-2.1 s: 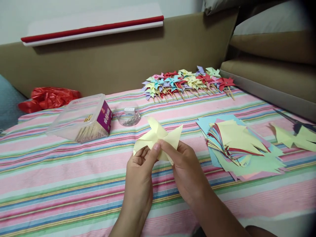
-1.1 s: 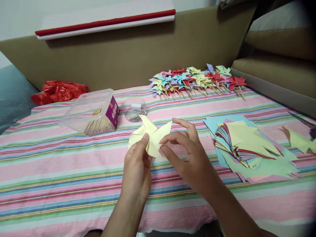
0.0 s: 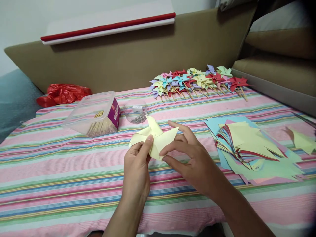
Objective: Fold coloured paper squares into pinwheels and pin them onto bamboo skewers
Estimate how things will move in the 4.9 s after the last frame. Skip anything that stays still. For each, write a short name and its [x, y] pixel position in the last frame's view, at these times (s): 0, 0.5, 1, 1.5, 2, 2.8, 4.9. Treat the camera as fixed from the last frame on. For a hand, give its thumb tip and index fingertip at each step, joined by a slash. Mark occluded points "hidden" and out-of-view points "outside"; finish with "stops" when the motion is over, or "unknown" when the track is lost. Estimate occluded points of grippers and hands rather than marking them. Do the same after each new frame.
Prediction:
yellow paper pinwheel: [154, 137] [154, 136] [160, 138] [162, 139] [162, 138] [155, 125] [116, 152]
left hand: [153, 135]/[156, 138] [155, 135]/[156, 136] [160, 137]/[161, 141] [165, 139]/[164, 143] [164, 139]/[163, 139] [154, 125]/[153, 128] [91, 152]/[129, 161]
right hand: [166, 155]/[161, 158] [170, 143]/[169, 144] [170, 141]/[171, 144] [167, 142]/[168, 144] [167, 142]/[168, 145] [185, 127]/[179, 130] [125, 118]/[128, 116]

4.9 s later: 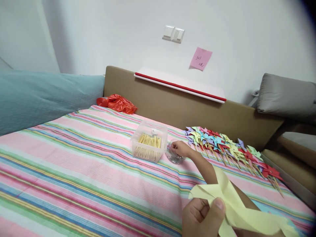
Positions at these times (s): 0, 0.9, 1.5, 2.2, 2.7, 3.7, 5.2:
yellow paper pinwheel: [228, 205] [230, 187] [236, 192] [223, 204] [227, 211] [226, 213] [232, 220]
small metal pin: hidden hidden outside [232, 214] [234, 222] [231, 223] hidden
left hand: [220, 198]/[221, 216] [235, 186]/[227, 190] [242, 193]/[233, 199] [225, 203]/[216, 217] [231, 212]/[228, 225] [235, 222]/[232, 225] [231, 227]/[231, 231]
right hand: [170, 149]/[171, 148] outside/[247, 225] outside/[259, 236] [240, 218]/[236, 222] [245, 229]/[237, 228] [238, 227]/[235, 228] [242, 229]/[235, 218]

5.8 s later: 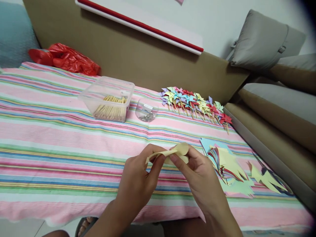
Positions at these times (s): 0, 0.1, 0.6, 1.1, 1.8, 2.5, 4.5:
yellow paper pinwheel: [169, 153] [169, 153] [170, 154] [171, 156] [173, 157] [172, 163] [203, 126]
left hand: [164, 157]/[169, 156] [163, 157]/[167, 156] [163, 158]/[167, 158] [164, 158]/[170, 160] [165, 159]/[171, 160] [155, 159]/[170, 159] unknown
right hand: [172, 153]/[169, 151] [172, 154]/[170, 152] [173, 155]/[169, 154] [173, 156]/[170, 155] [175, 155]/[172, 156] [179, 158]/[175, 158] [211, 123]/[199, 121]

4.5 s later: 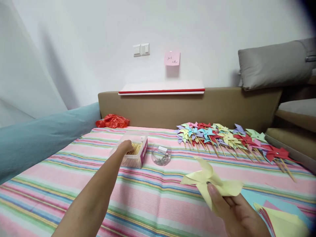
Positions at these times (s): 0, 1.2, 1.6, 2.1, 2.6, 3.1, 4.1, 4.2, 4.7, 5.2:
yellow paper pinwheel: [209, 182] [182, 220] [188, 220] [185, 221] [187, 222] outside outside outside outside outside
bamboo skewer: hidden [170, 194] [177, 200] [176, 200] [178, 202] [185, 228] outside [178, 236] outside outside
right hand: [210, 182]/[209, 172] [186, 214]/[181, 215] [200, 220]/[195, 222] [200, 220]/[195, 223] [202, 220]/[197, 224] outside outside outside outside outside

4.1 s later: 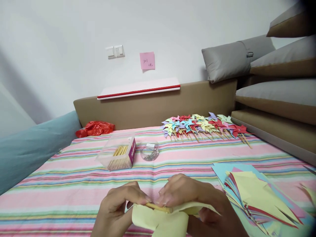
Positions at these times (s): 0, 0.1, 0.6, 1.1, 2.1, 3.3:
yellow paper pinwheel: [170, 217] [170, 217] [171, 217] [172, 222] [169, 221] [166, 179]
bamboo skewer: [156, 207] [156, 207] [156, 207] [156, 211] [153, 210] [155, 194]
left hand: [146, 207]/[147, 207] [146, 206]/[147, 207] [141, 203]/[147, 206] [137, 209]/[146, 209] [137, 209]/[146, 212] [156, 195]/[156, 204]
right hand: [172, 218]/[164, 207] [174, 219]/[166, 212] [176, 219]/[168, 206] [177, 219]/[171, 218] [179, 222]/[167, 223] [167, 181]/[170, 156]

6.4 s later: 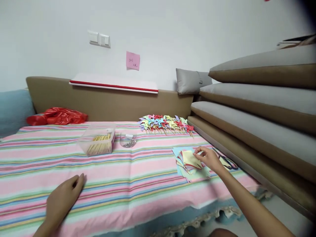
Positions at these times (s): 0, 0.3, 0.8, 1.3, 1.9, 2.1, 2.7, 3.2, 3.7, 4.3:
yellow paper square with diagonal slits: [192, 159] [191, 158] [190, 158] [190, 156] [158, 141] [146, 150] [146, 153] [138, 150] [140, 149] [142, 148]
left hand: [87, 177]/[81, 188] [86, 178]/[79, 192] [84, 182]/[76, 196] [117, 175]/[108, 184] [142, 148]/[146, 148] [143, 150]/[145, 147] [146, 151]/[148, 151] [138, 148]/[137, 147] [142, 150]/[139, 145] [143, 150]/[141, 146]
right hand: [192, 152]/[195, 154] [192, 160]/[193, 158] [188, 164]/[187, 157] [193, 157]/[188, 154] [165, 135]/[161, 135] [151, 143]/[148, 143] [149, 149]/[148, 146] [159, 145]/[153, 147] [149, 156]/[147, 151] [148, 154]/[147, 155]

